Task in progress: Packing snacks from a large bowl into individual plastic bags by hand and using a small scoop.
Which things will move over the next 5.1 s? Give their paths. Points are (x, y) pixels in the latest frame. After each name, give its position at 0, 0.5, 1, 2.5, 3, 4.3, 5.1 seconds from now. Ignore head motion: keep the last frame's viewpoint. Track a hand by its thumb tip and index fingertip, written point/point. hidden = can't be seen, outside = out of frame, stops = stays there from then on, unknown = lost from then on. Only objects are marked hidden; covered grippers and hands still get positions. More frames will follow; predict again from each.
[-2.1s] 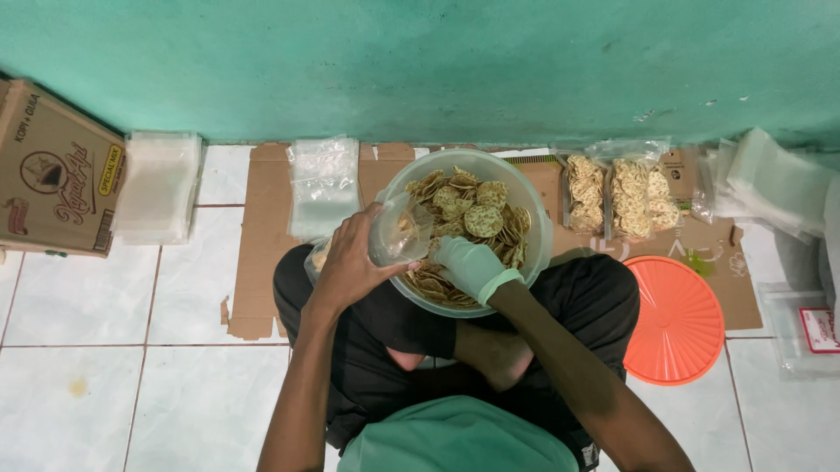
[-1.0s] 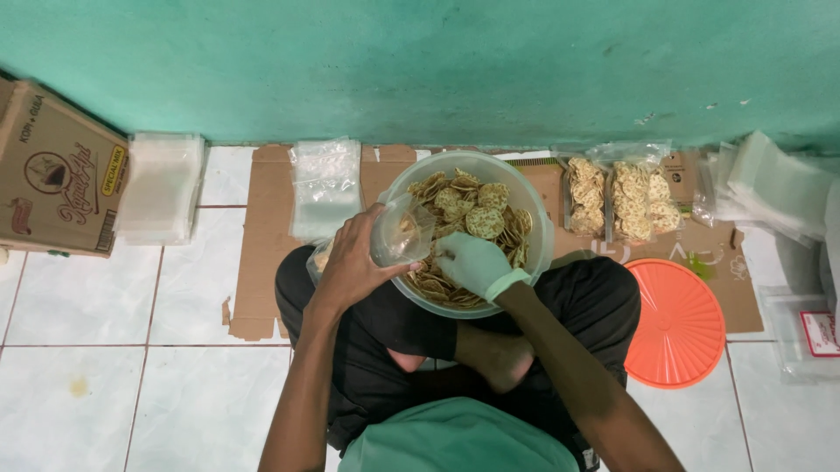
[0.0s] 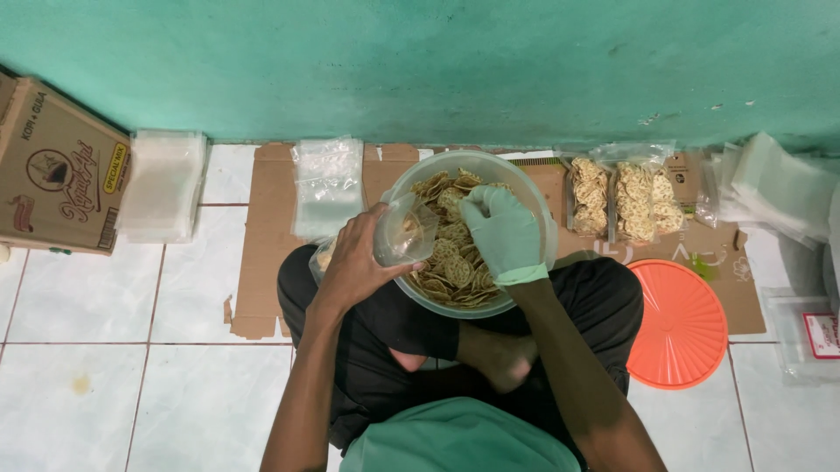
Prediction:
right hand: (463, 209)/(462, 203) (440, 208)/(438, 201) (455, 257)/(457, 244) (448, 275)/(453, 264) (440, 265)/(449, 263) (442, 260)/(446, 262) (439, 259)/(446, 263)

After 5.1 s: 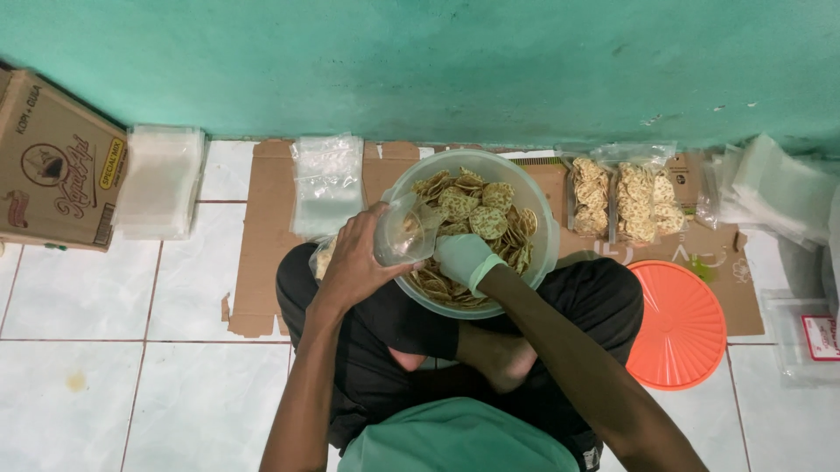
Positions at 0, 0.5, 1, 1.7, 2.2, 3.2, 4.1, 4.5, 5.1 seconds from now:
small round chip: hidden hidden hidden hidden hidden hidden (424, 227) (432, 210) hidden
right hand: (440, 256)/(447, 261) (461, 219)/(458, 209) (465, 203)/(449, 203) (471, 220)/(460, 224) (455, 248)/(447, 245) (439, 258)/(443, 257) (435, 221)/(434, 215) (442, 205)/(437, 199) (469, 226)/(466, 220)

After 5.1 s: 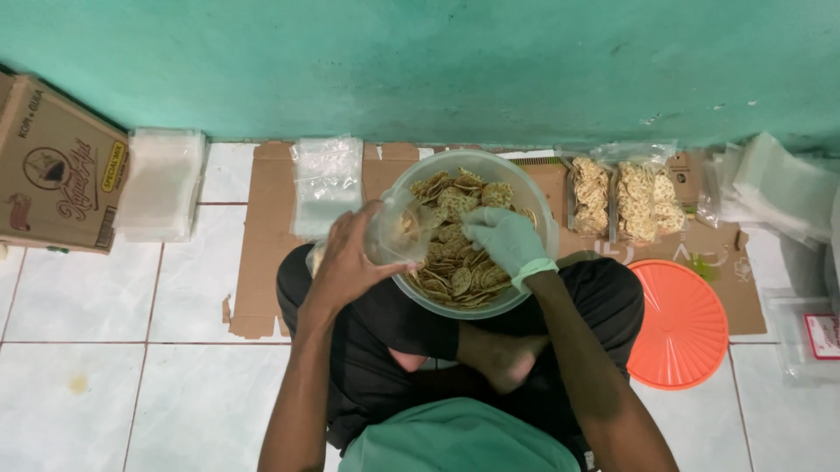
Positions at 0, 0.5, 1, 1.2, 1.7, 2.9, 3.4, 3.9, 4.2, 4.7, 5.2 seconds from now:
stack of round chips: hidden hidden hidden hidden hidden hidden hidden hidden (493, 200) (488, 221) (485, 220)
right hand: (467, 227)/(463, 221) (450, 255)/(448, 243) (439, 267)/(442, 259) (434, 263)/(442, 260) (438, 268)/(438, 257) (447, 255)/(445, 255) (453, 228)/(456, 226) (441, 200)/(436, 193) (485, 208)/(483, 191) (487, 222)/(486, 203) (487, 219)/(488, 202)

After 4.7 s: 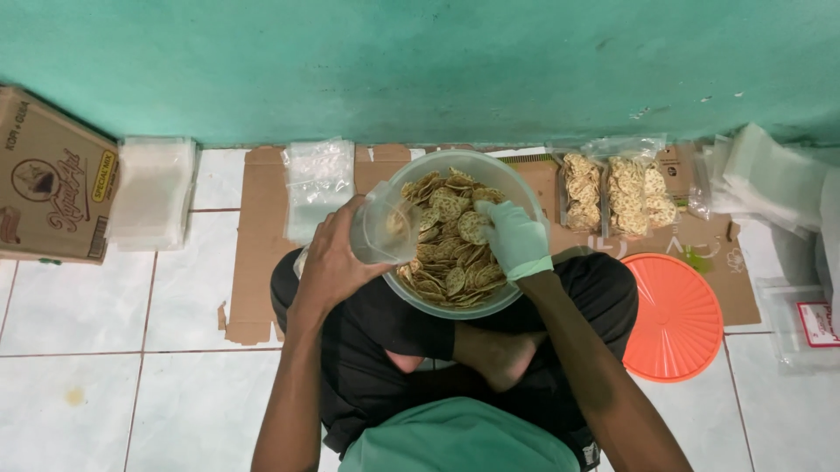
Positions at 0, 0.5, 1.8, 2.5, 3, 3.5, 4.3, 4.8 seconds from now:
stack of round chips: (483, 220) (480, 218) (413, 216) hidden hidden hidden hidden hidden
stack of round chips: hidden hidden hidden hidden (469, 226) (480, 221) (423, 221) hidden
left hand: (404, 264)/(366, 199) (409, 269)/(372, 205) stops
right hand: (482, 221)/(481, 202) (482, 217)/(483, 201) (426, 218)/(423, 193) (470, 240)/(475, 209) (468, 240)/(477, 229) (480, 219)/(484, 196) (435, 216)/(432, 199) (458, 220)/(453, 208)

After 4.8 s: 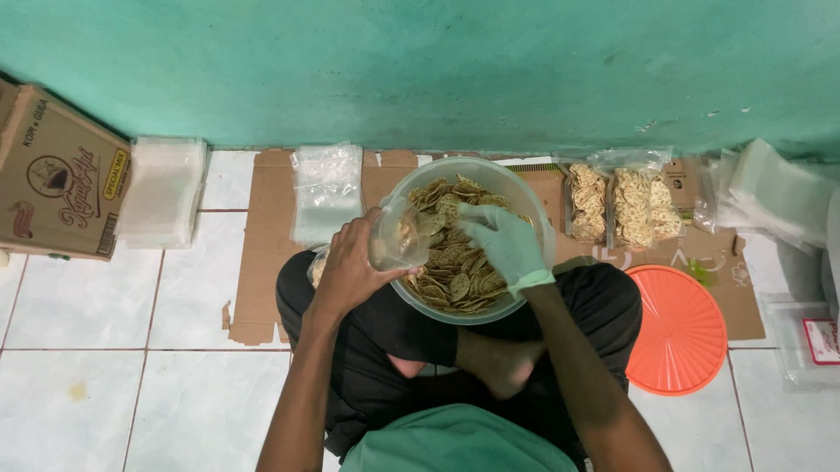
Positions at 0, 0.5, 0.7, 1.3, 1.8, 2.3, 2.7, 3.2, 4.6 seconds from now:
stack of round chips: hidden hidden (484, 211) (483, 215) (437, 219) (424, 232) (390, 246) stops
right hand: (462, 226)/(457, 213) (483, 213)/(480, 200) (483, 208)/(481, 208) (483, 210)/(486, 213) (450, 204)/(449, 214) (453, 214)/(451, 208) (437, 234)/(433, 219) (504, 198)/(491, 186) (479, 219)/(477, 193)

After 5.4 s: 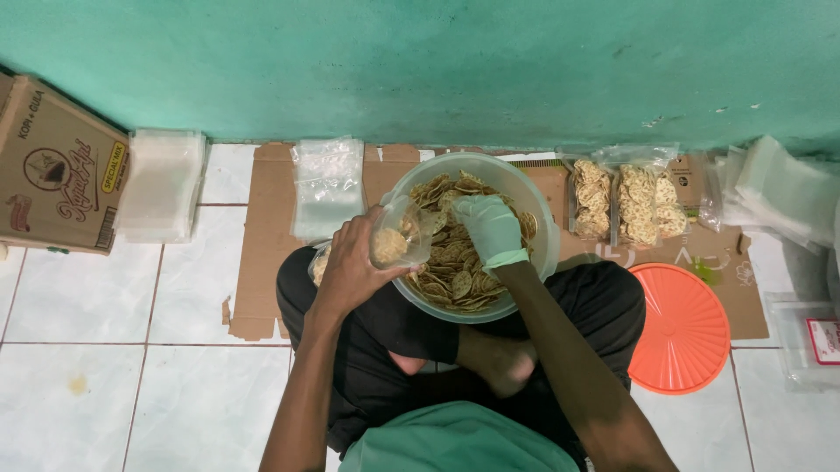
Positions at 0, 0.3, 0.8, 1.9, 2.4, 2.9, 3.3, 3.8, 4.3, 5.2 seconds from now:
stack of round chips: hidden hidden hidden (484, 219) (483, 217) (486, 213) (471, 208) (456, 208) (422, 218) (406, 228)
right hand: (452, 207)/(454, 194) (465, 206)/(466, 207) (481, 208)/(480, 205) (479, 219)/(481, 202) (490, 213)/(488, 202) (495, 217)/(488, 203) (488, 210)/(478, 197) (477, 205)/(466, 201) (442, 210)/(436, 212) (463, 207)/(455, 213)

